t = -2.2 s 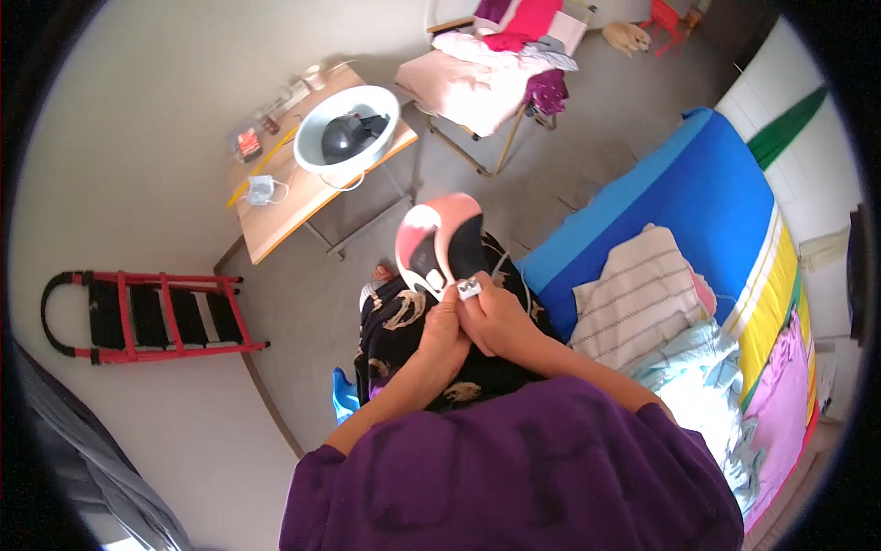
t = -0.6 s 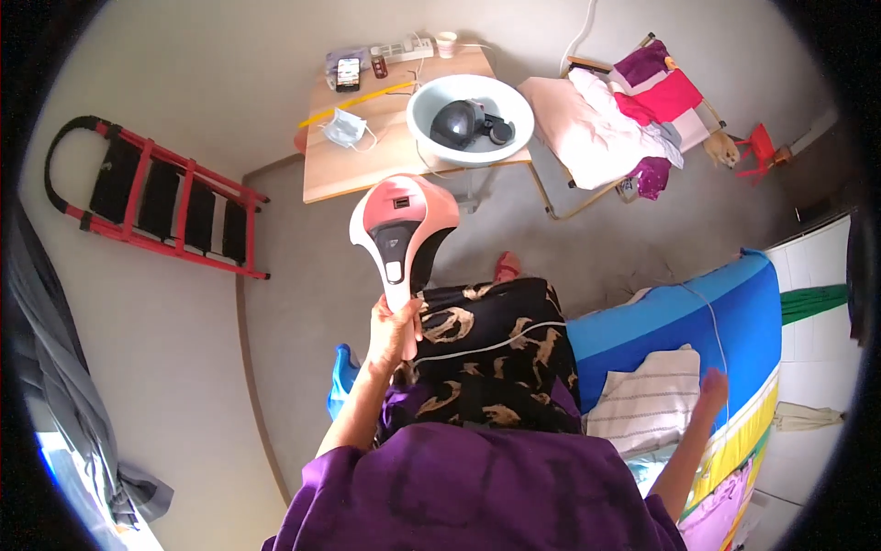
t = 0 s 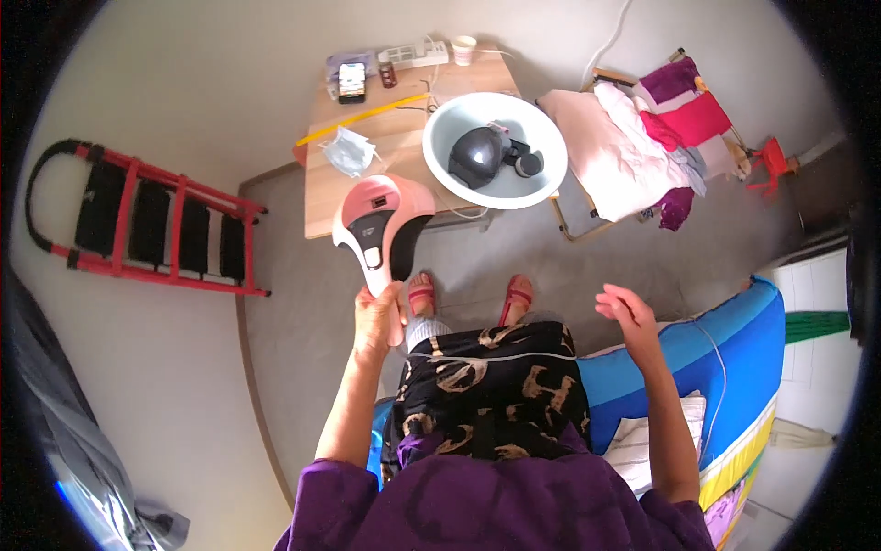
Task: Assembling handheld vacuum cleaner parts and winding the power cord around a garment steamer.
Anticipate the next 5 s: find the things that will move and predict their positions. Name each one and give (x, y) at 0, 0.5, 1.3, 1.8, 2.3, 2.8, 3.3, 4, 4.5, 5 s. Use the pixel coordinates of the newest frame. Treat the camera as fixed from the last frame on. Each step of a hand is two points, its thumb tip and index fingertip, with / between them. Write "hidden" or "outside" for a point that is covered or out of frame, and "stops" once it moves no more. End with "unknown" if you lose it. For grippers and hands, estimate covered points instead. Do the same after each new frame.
pink handheld vacuum body: (379, 234) (372, 185) (370, 168) stops
pink mesh filter housing: (497, 129) (497, 129) (494, 129) (503, 122) (483, 210) (466, 329) (481, 375) (490, 405) (484, 403) (514, 417)
pleated filter cartridge with black rim: (529, 164) (529, 164) (512, 157) (516, 155) (520, 213) (543, 307) (544, 352) (533, 372) (511, 376) (518, 413)
left hand: (399, 283)/(396, 287) (390, 229)/(386, 233) (360, 223)/(367, 228) (350, 254)/(352, 257) (453, 247)/(429, 211) (446, 330)/(456, 287) (441, 361)/(470, 331) (482, 397)/(480, 353) (473, 400)/(474, 345) (478, 408)/(488, 365)
right hand: (615, 299)/(606, 287) (548, 174)/(548, 159) (512, 135)/(512, 127) (515, 132)/(510, 119) (511, 227)/(497, 183) (558, 278)/(541, 255) (556, 365)/(545, 303) (528, 391)/(554, 341) (524, 390)/(534, 368) (524, 413)/(524, 350)

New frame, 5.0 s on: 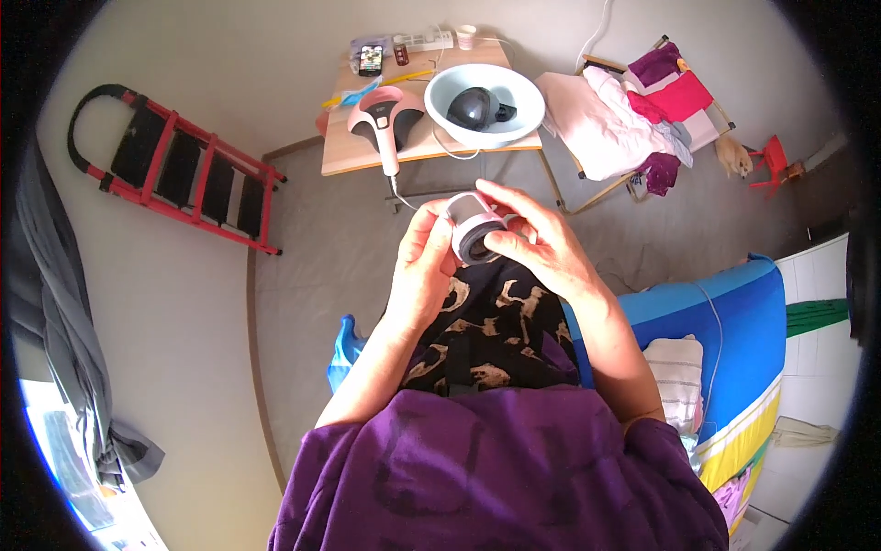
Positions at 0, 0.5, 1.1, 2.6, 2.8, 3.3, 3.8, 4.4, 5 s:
pink mesh filter housing: (472, 225) (471, 225) (472, 228) (433, 182) (434, 185) (442, 187) (441, 181) (441, 172) (448, 148)
black filter cap: (505, 113) (505, 113) (505, 113) (505, 113) (505, 113) (496, 117) (498, 114) (502, 93) (475, 142)
left hand: (443, 226)/(456, 203) (475, 269)/(457, 199) (475, 259)/(455, 202) (433, 184)/(433, 177) (437, 185)/(435, 179) (445, 186)/(443, 183) unknown
right hand: (486, 242)/(484, 187) (480, 265)/(482, 191) (476, 254)/(488, 204) (511, 125)/(507, 110) (502, 120)/(491, 96) (514, 126)/(500, 116) (512, 118)/(512, 120) (518, 108)/(513, 111) (496, 150)/(496, 159)

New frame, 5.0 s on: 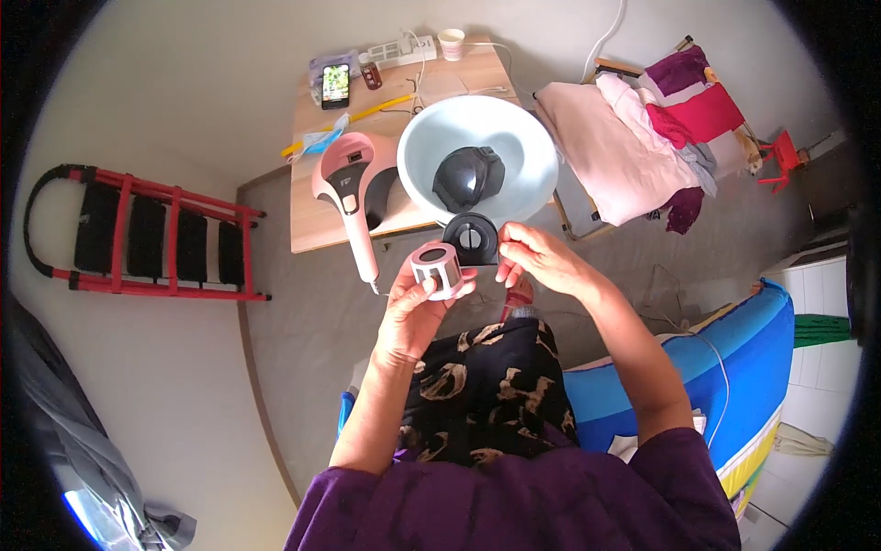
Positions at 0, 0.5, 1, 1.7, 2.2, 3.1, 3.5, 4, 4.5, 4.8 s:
pink mesh filter housing: (436, 269) (470, 340) (480, 411) (456, 418) (435, 395) (451, 440) (449, 442) (453, 462) (459, 441) (455, 406)
black filter cap: (472, 240) (530, 270) (516, 392) (509, 433) (511, 436) (483, 469) (477, 458) (486, 478) (487, 453) (482, 413)
left hand: (434, 281)/(442, 243) (485, 375)/(464, 301) (503, 445)/(479, 379) (462, 428)/(447, 388) (406, 392)/(436, 371) (429, 449)/(451, 415) (435, 440)/(445, 408) (460, 476)/(441, 434) (468, 455)/(450, 409) (459, 421)/(433, 364)
right hand: (501, 249)/(500, 258) (544, 278)/(532, 262) (527, 372)/(501, 346) (532, 413)/(487, 377) (504, 448)/(505, 372) (494, 470)/(475, 436) (468, 480)/(476, 413) (485, 481)/(470, 433) (493, 441)/(465, 442) (479, 408)/(466, 376)

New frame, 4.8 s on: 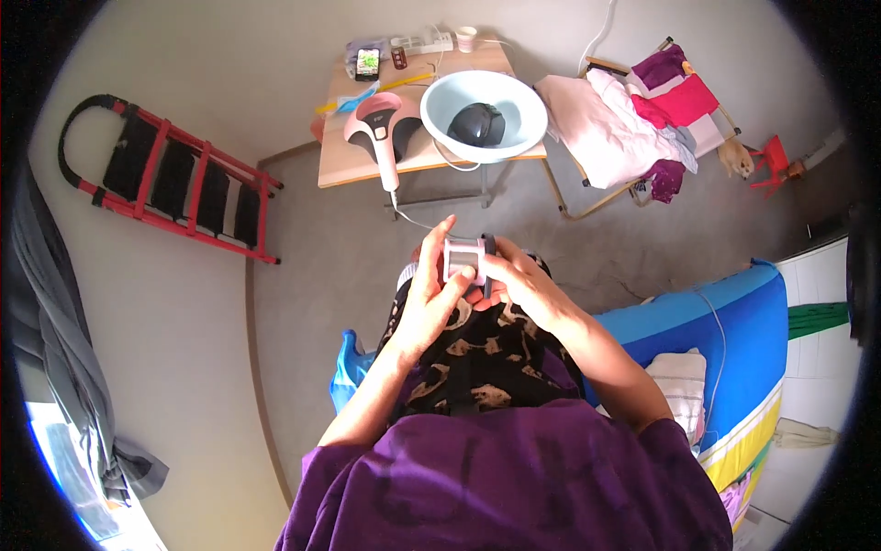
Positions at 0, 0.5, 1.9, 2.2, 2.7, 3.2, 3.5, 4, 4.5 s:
pink mesh filter housing: (464, 262) (515, 185) (582, 156) (572, 171) (519, 195) hidden hidden hidden hidden
black filter cap: (489, 262) (533, 197) (603, 163) (597, 179) (548, 207) (510, 226) (520, 220) (498, 229) (492, 243)
dark translucent dust cup: (476, 125) (476, 125) (480, 145) (488, 161) (470, 203) (486, 233) (487, 217) (466, 218) (469, 239)
left hand: (469, 268)/(448, 218) (449, 176)/(441, 168) (436, 115)/(480, 121) (452, 151)/(498, 141) (416, 185)/(481, 183) (424, 199)/(501, 214) (447, 229)/(469, 218) (417, 235)/(443, 198) (419, 242)/(468, 221)
right hand: (486, 253)/(473, 249) (525, 190)/(521, 184) (587, 177)/(604, 145) (576, 202)/(603, 152) (531, 240)/(563, 166) (520, 267)/(505, 202) (505, 253)/(536, 184) (478, 267)/(514, 197) (505, 247)/(515, 243)

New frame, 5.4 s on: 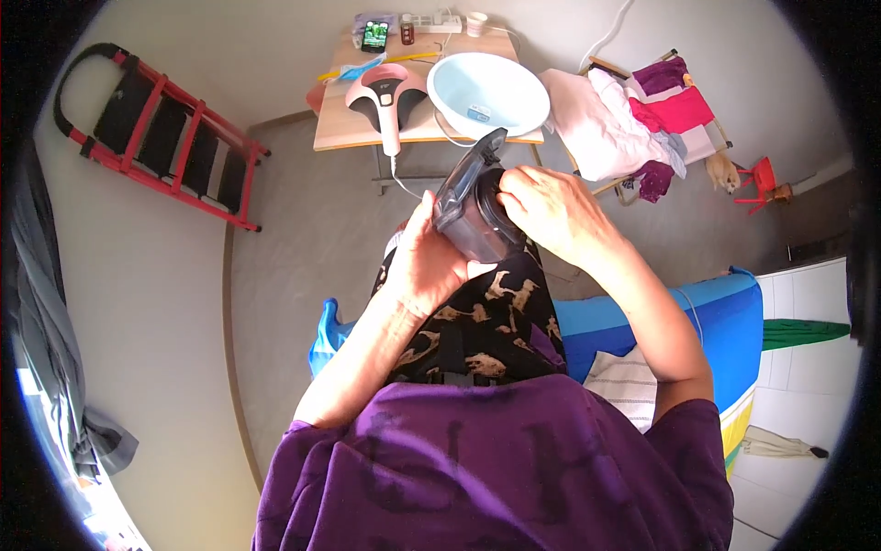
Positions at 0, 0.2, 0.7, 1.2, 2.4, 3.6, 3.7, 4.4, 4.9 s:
black filter cap: (496, 205) (499, 203) (493, 209) (482, 206) (499, 198) (476, 193) (475, 194) (473, 191) (466, 191)
dark translucent dust cup: (472, 204) (474, 200) (470, 205) (460, 201) (449, 189) (443, 185) stops
left hand: (424, 190)/(476, 187) (424, 189)/(475, 185) (424, 193)/(472, 189) (412, 192)/(460, 184) (425, 198)/(442, 182) (439, 207)/(421, 184) (437, 207)/(419, 185) (433, 198)/(426, 183) (432, 207)/(412, 182)
right hand: (505, 202)/(516, 193) (504, 195)/(516, 188) (498, 204)/(510, 197) (487, 201)/(501, 198) (504, 190)/(518, 194) (481, 184)/(495, 189) (480, 186)/(493, 189) (479, 182)/(491, 186) (469, 186)/(482, 193)

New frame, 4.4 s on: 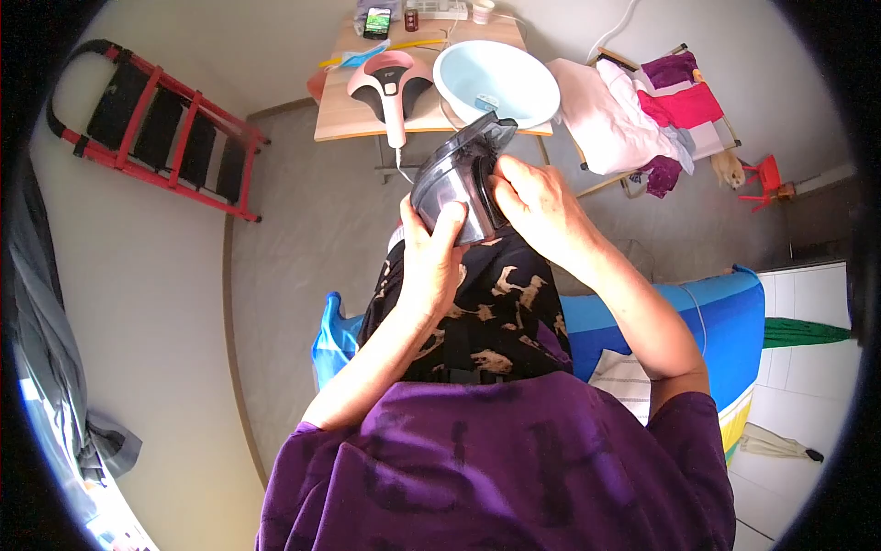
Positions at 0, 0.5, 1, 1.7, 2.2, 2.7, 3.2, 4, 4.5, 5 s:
pink handheld vacuum body: (390, 83) (390, 83) (390, 83) (390, 83) (390, 83) (385, 82) (388, 87) (442, 122) (451, 124) (445, 132)
black filter cap: (489, 190) (481, 190) (448, 199) (486, 209) hidden hidden hidden hidden hidden hidden
dark translucent dust cup: (458, 180) (453, 182) (442, 183) (488, 194) (480, 199) (487, 152) (499, 137) (595, 159) (611, 173) (530, 150)
left hand: (448, 198)/(437, 179) (444, 206)/(421, 177) (380, 203)/(443, 181) (462, 222)/(460, 176) (462, 225)/(464, 164) (392, 102)/(382, 121) (412, 128)/(407, 137) (466, 258)/(454, 266) (471, 271)/(465, 261) (487, 259)/(465, 264)
right hand: (495, 181)/(507, 184) (484, 185)/(496, 191) (500, 192)/(520, 151) (486, 211)/(520, 160) (491, 198)/(495, 175) (512, 156)/(501, 138) (529, 143)/(516, 126) (644, 211)/(619, 152) (663, 258)/(651, 144) (511, 196)/(600, 107)

